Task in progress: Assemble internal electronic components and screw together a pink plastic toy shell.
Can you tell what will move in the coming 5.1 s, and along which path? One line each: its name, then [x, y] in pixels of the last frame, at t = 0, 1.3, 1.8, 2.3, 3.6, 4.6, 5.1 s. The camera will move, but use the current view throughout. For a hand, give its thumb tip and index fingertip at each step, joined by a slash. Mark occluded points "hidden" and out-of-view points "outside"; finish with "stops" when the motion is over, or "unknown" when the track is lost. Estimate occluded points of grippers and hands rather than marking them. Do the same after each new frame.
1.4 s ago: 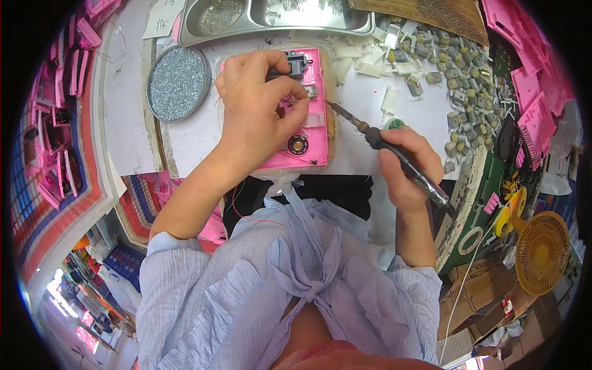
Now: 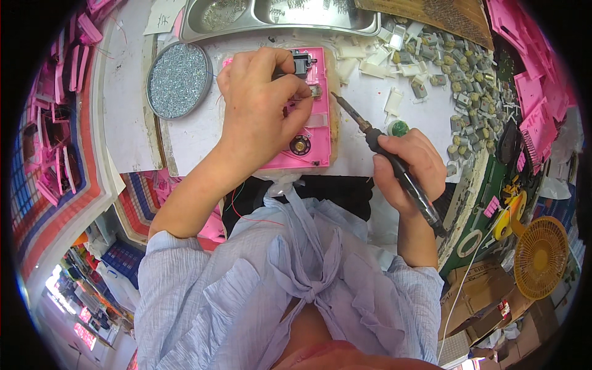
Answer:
black soldering iron: [387, 155] [373, 148] [391, 144] [397, 142] [312, 46] [313, 56] [309, 95]
left hand: [301, 102]/[300, 93] [306, 94]/[301, 89] [306, 94]/[301, 89] [293, 96]/[286, 71] [266, 78]/[267, 72] [272, 80]/[276, 77] [270, 87]/[259, 83]
right hand: [376, 153]/[385, 136] [361, 147]/[368, 134] [378, 144]/[391, 129] [387, 143]/[400, 128] [278, 62]/[273, 13] [284, 72]/[284, 26] [298, 113]/[282, 77]

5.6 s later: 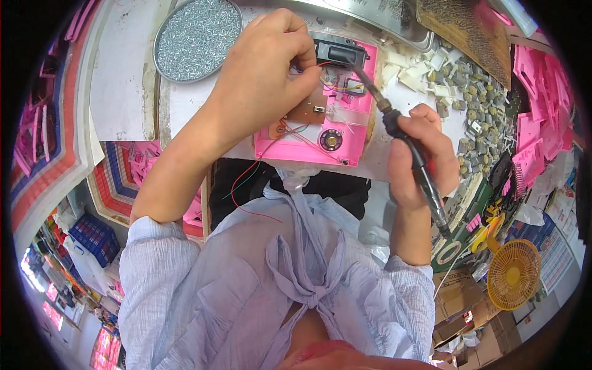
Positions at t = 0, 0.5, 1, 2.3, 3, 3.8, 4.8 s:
black soldering iron: [403, 141] [386, 137] [387, 140] [384, 132] [407, 149] [436, 155] [425, 179]
brown circuit board with wires: [305, 108] [305, 108] [305, 108] [305, 108] [305, 108] [290, 73] [280, 71]
left hand: [311, 68]/[301, 65] [310, 67]/[301, 65] [311, 71]/[300, 68] [311, 65]/[300, 62] [314, 70]/[302, 63] [333, 112]/[337, 104] [323, 125]/[327, 117]
right hand: [386, 135]/[405, 117] [370, 136]/[380, 117] [370, 136]/[374, 122] [371, 126]/[373, 112] [395, 143]/[402, 132] [416, 149]/[435, 132] [410, 176]/[419, 155]

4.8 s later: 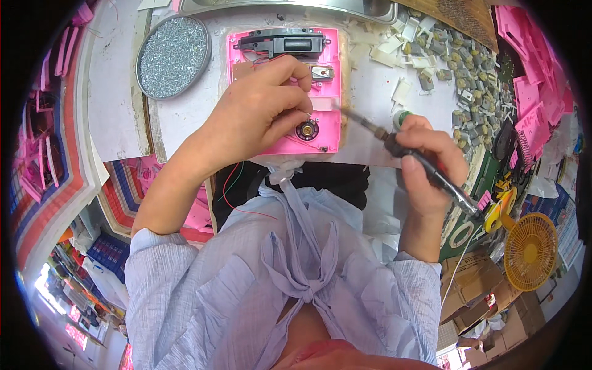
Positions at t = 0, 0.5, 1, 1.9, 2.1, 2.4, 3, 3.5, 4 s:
black soldering iron: [410, 155] [386, 160] [385, 157] [404, 158] [399, 161] [388, 162] [383, 158] [420, 164] [521, 237]
left hand: [298, 116]/[300, 108] [297, 120]/[295, 111] [293, 118]/[297, 110] [294, 122]/[304, 113] [293, 120]/[304, 112] [293, 119]/[304, 111] [293, 120]/[304, 112] [296, 121]/[297, 113] [286, 116]/[296, 109]
right hand: [394, 154]/[398, 130] [369, 160]/[367, 143] [371, 158]/[369, 140] [393, 161]/[395, 139] [387, 161]/[389, 142] [375, 162]/[376, 145] [370, 159]/[368, 143] [414, 170]/[419, 148] [528, 222]/[529, 222]

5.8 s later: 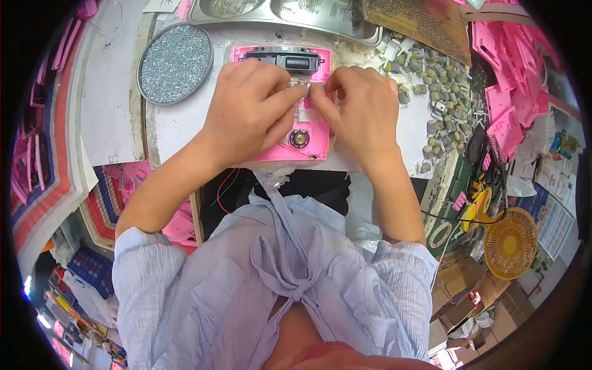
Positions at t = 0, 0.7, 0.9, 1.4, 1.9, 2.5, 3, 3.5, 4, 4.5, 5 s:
pink toy shell cover: hidden hidden hidden hidden hidden [303, 60] [287, 99] [281, 103] stops
left hand: [288, 108]/[301, 92] [291, 108]/[293, 96] [292, 105]/[296, 94] [289, 98]/[303, 88] [307, 75]/[320, 58] [276, 90]/[258, 38] [256, 117]/[240, 63] [247, 126]/[234, 90] [167, 76]/[163, 73] [268, 131]/[248, 132] [268, 132]/[248, 135]
right hand: [318, 90]/[333, 93] [306, 104]/[317, 99] [323, 91]/[336, 91] unknown

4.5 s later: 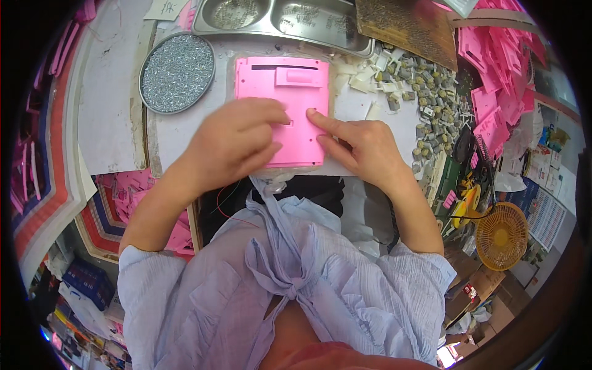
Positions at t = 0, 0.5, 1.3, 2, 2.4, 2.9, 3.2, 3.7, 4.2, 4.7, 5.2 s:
left hand: [271, 139]/[253, 140] [269, 140]/[252, 143] [257, 149]/[254, 145] [243, 84]/[230, 85] [199, 74]/[186, 75] [179, 76]/[171, 77] [168, 68]/[158, 76] [305, 138]/[301, 130] [222, 98]/[210, 82] [283, 134]/[287, 122] [305, 140]/[308, 133]
right hand: [324, 141]/[311, 114] [327, 92]/[331, 95] [190, 55]/[189, 48] [318, 50]/[322, 51] [307, 58]/[314, 58] [282, 28]/[291, 25] [182, 58]/[187, 54] [252, 37]/[255, 30] [316, 114]/[317, 105] [333, 116]/[336, 106] [342, 120]/[346, 111]

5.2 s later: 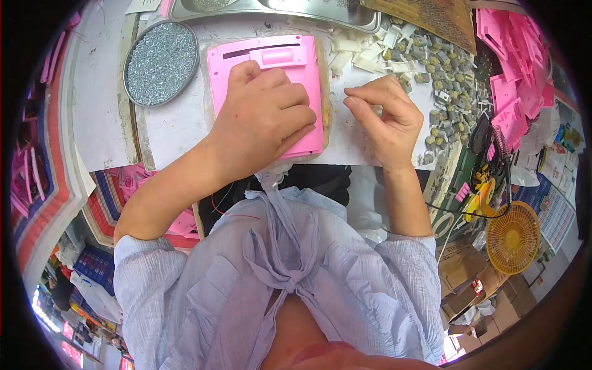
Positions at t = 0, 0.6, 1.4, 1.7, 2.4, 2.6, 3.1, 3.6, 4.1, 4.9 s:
gray electric screwdriver: hidden hidden hidden [481, 3] [480, 195] [459, 204] [400, 235] [401, 201] [434, 118] [385, 67]
left hand: [302, 127]/[304, 120] [188, 89]/[182, 85] [159, 80]/[154, 81] [162, 85]/[156, 83] [293, 136]/[286, 131] [278, 133]/[268, 127] [273, 130]/[265, 123] [276, 132]/[266, 127] [270, 138]/[269, 130] [257, 117]/[254, 105]
right hand: [344, 104]/[348, 94] [304, 99]/[304, 86] unknown

